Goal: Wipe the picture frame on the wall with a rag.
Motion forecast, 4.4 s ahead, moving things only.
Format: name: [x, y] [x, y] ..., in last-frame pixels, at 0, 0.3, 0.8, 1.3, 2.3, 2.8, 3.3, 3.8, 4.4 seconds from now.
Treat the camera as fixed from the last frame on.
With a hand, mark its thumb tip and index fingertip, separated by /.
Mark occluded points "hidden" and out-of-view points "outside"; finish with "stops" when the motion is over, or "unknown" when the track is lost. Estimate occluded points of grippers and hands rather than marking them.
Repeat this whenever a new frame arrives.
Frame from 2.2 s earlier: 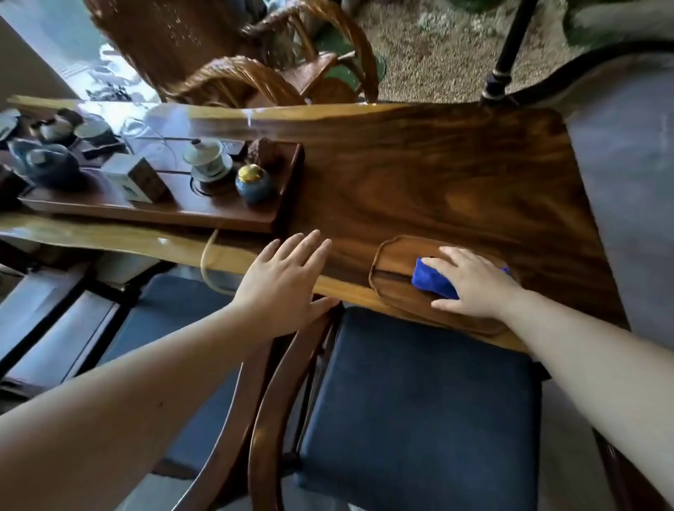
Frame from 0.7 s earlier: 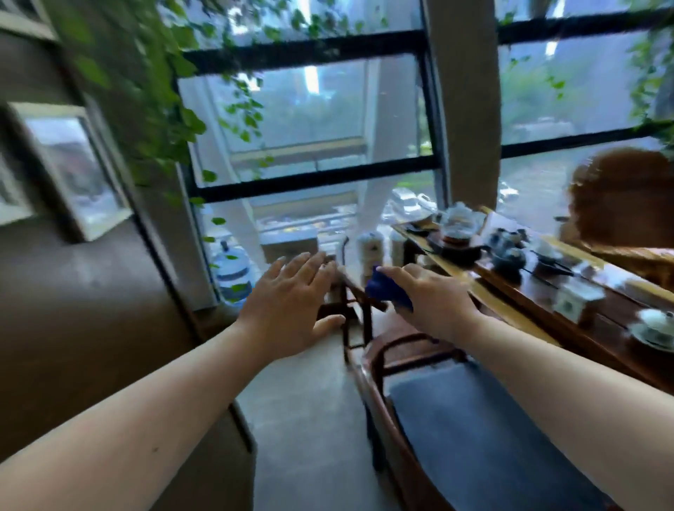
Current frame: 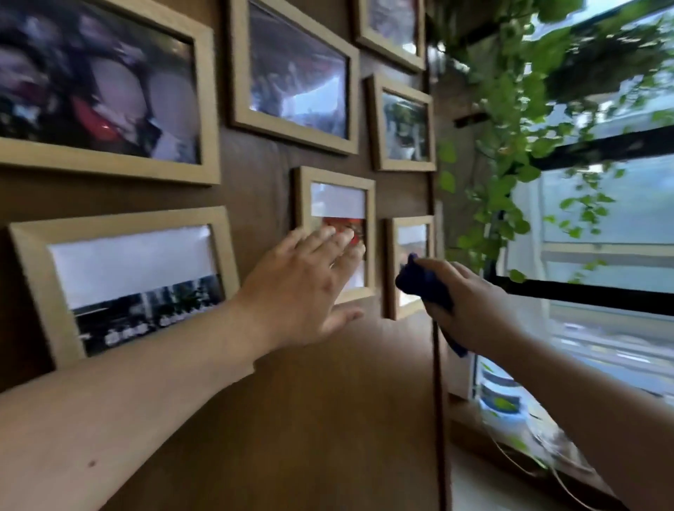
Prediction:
blue rag: [423, 287] [322, 252] [190, 253] [165, 278] [179, 337] [155, 400] [168, 327] outside outside
left hand: [366, 308]/[360, 237] [258, 292]/[251, 218] [47, 320]/[48, 215] [62, 321]/[65, 219] [76, 318]/[67, 211] [78, 318]/[68, 211] outside/[2, 225] unknown
right hand: [424, 302]/[416, 260] [320, 263]/[312, 220] [191, 267]/[188, 223] [164, 302]/[157, 257] [182, 365]/[171, 328] [160, 429]/[143, 389] [172, 360]/[157, 313] outside outside

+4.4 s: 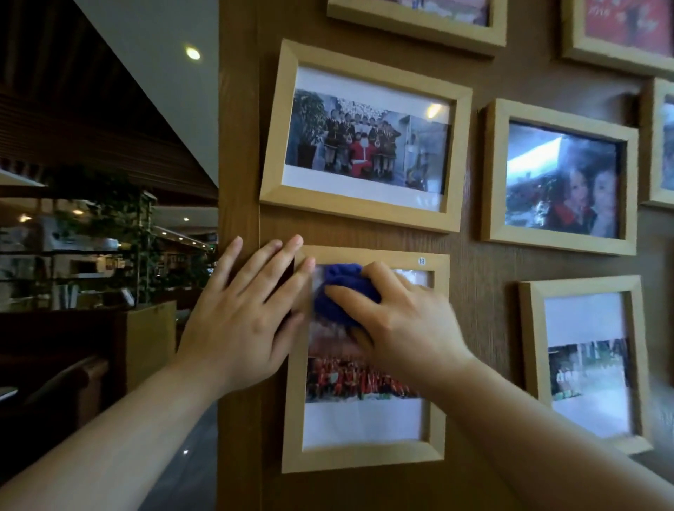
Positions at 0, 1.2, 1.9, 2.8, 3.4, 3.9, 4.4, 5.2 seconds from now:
blue rag: [344, 296] [398, 354] [420, 408] [318, 96] [444, 125] [390, 154] [332, 166] [572, 155]
left hand: [302, 308]/[308, 257] [300, 306]/[305, 255] [300, 305]/[304, 253] [343, 191]/[280, 110] [343, 192]/[279, 116] [342, 190]/[278, 114] [341, 191]/[276, 115] [535, 196]/[490, 117]
right hand: [347, 320]/[340, 282] [405, 380]/[389, 347] [449, 436]/[418, 409] [293, 91]/[308, 65] [428, 128]/[436, 102] [387, 176]/[378, 152] [324, 184]/[316, 167] [556, 156]/[558, 122]

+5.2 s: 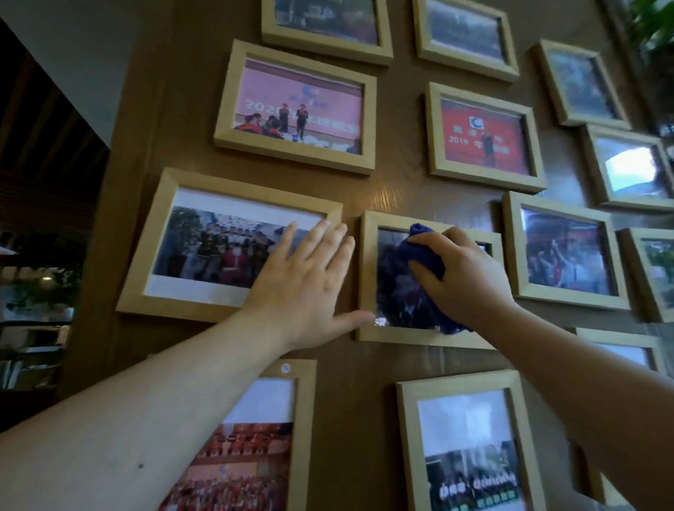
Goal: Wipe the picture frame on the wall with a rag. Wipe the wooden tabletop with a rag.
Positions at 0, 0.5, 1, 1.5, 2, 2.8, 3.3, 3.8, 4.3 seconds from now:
blue rag: [425, 263] [430, 257] [421, 274] [484, 300] [438, 315] [602, 407] outside hidden hidden
left hand: [377, 307]/[347, 233] [413, 330]/[371, 240] [416, 329]/[371, 240] [415, 331]/[370, 240] [420, 331]/[370, 239] [556, 466]/[509, 350] outside unknown
right hand: [411, 265]/[411, 235] [419, 265]/[419, 240] [415, 279]/[411, 252] [475, 301]/[475, 280] [432, 326]/[422, 303] [603, 425]/[573, 373] outside unknown

